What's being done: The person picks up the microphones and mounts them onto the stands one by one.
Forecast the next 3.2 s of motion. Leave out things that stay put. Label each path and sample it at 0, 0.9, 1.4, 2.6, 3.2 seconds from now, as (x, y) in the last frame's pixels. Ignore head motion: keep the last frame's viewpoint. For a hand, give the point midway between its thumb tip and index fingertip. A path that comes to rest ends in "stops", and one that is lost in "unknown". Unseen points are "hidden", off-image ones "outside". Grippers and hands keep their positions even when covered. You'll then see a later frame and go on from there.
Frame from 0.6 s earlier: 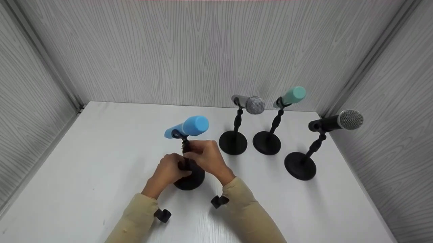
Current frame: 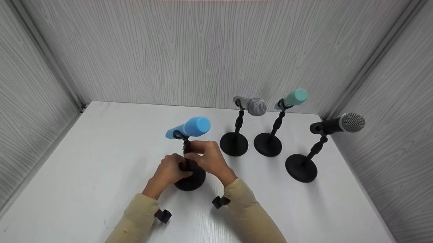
blue microphone on black stand: (187, 151) (187, 151) (188, 151) (192, 139) (195, 129)
left hand: (185, 166) (185, 166) (185, 166) (188, 155) (192, 145)
right hand: (182, 148) (183, 148) (194, 148) (197, 160) (199, 148)

